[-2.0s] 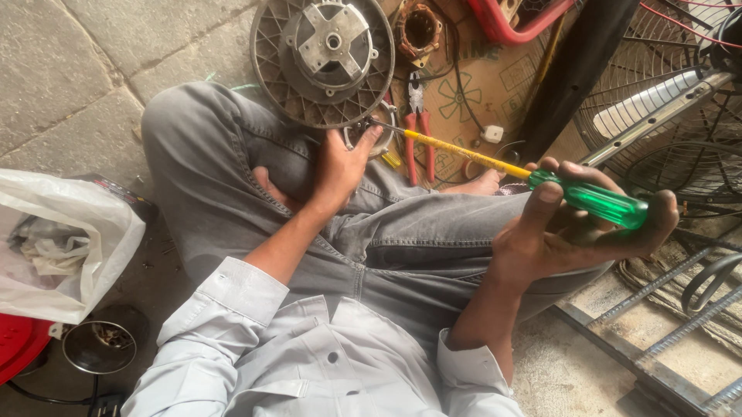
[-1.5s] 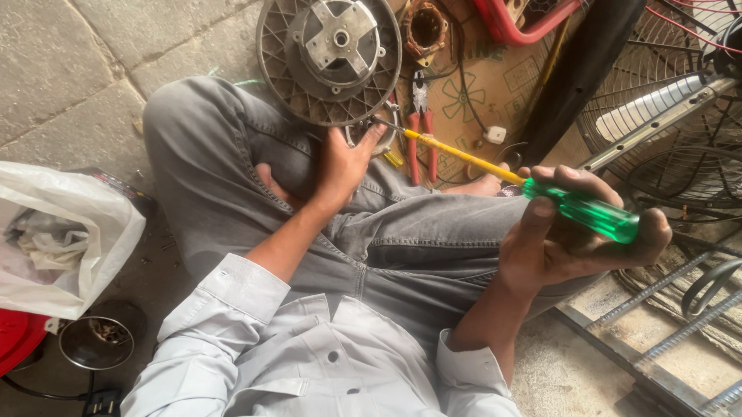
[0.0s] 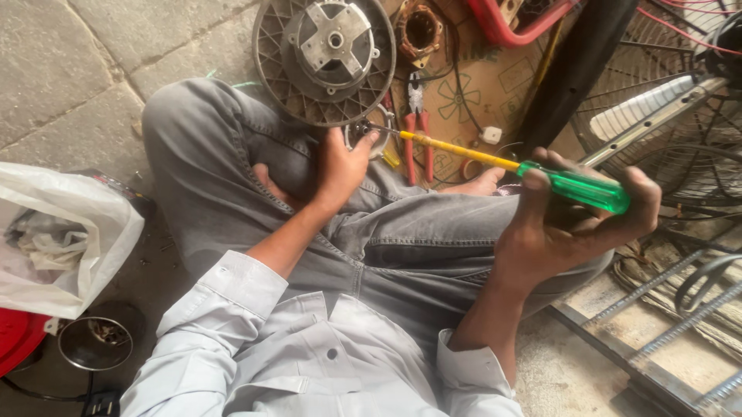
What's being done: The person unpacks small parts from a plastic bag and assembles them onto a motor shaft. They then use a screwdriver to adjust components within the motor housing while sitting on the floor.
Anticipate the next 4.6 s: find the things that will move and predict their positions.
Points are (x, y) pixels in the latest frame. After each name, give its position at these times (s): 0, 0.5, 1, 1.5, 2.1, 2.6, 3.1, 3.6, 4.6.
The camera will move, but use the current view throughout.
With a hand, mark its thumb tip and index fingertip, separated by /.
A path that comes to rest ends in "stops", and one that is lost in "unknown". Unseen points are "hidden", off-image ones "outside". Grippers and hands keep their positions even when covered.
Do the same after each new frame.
yellow screwdriver with green handle: (502, 163) (370, 224) (310, 183) (309, 186) (337, 183) (315, 171) (314, 159) (358, 210) (320, 205)
round metal motor end cover: (366, 132) (243, 193) (158, 163) (160, 163) (184, 156) (181, 153) (178, 146) (187, 156) (185, 157)
left hand: (377, 135)/(364, 126) (251, 198)/(227, 172) (169, 162)/(133, 138) (172, 162)/(135, 140) (195, 158)/(160, 135) (193, 156)/(159, 139) (188, 151)/(155, 133) (208, 157)/(167, 148) (200, 156)/(157, 144)
right hand: (534, 171)/(627, 189) (449, 266)/(433, 217) (411, 192)/(336, 190) (375, 225)/(351, 183) (397, 199)/(374, 164) (399, 185)/(343, 180) (379, 185)/(348, 161) (419, 244)/(396, 210) (410, 239)/(365, 221)

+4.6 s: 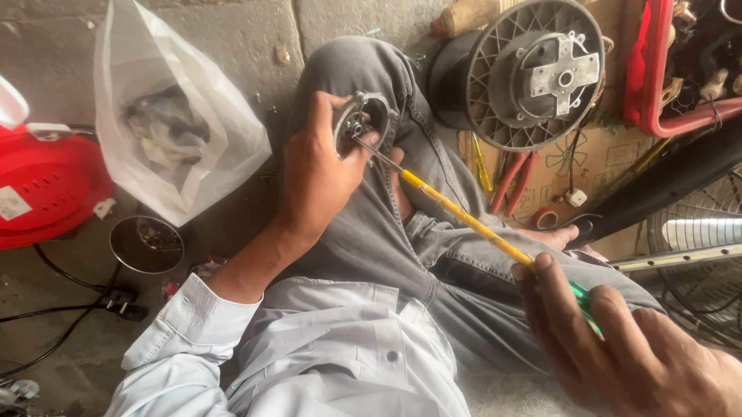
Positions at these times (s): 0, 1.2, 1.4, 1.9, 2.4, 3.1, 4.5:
yellow screwdriver with green handle: (487, 234) (493, 241) (491, 238) (489, 242) (485, 207) (624, 164) (703, 192)
round metal motor end cover: (363, 126) (364, 128) (363, 126) (368, 128) (359, 116) (325, 2) (469, 83)
metal motor end cover with cross bracket: (561, 79) (561, 79) (561, 79) (561, 79) (561, 79) (561, 79) (554, 229)
left hand: (375, 131)/(347, 104) (382, 120)/(351, 112) (384, 122)/(349, 114) (377, 130)/(352, 107) (363, 125)/(344, 100) outside (526, 203)/(550, 196)
right hand: (579, 307)/(544, 274) (553, 316)/(548, 271) (551, 315)/(546, 272) (576, 326)/(543, 286) (542, 272)/(530, 237) (631, 242)/(623, 208) (569, 243)/(629, 218)

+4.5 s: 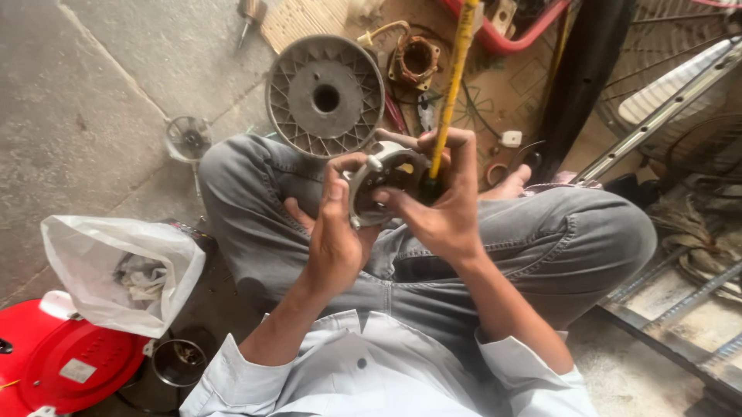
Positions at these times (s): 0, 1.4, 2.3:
yellow screwdriver with green handle: (453, 83) (327, 139) (294, 232)
metal motor end cover with cross bracket: (388, 185) (155, 149) (163, 147)
left hand: (336, 181)/(368, 162) (62, 168)/(121, 106) (108, 153)/(136, 111)
right hand: (382, 191)/(424, 141) (403, 232)/(387, 179) (347, 279)/(331, 242)

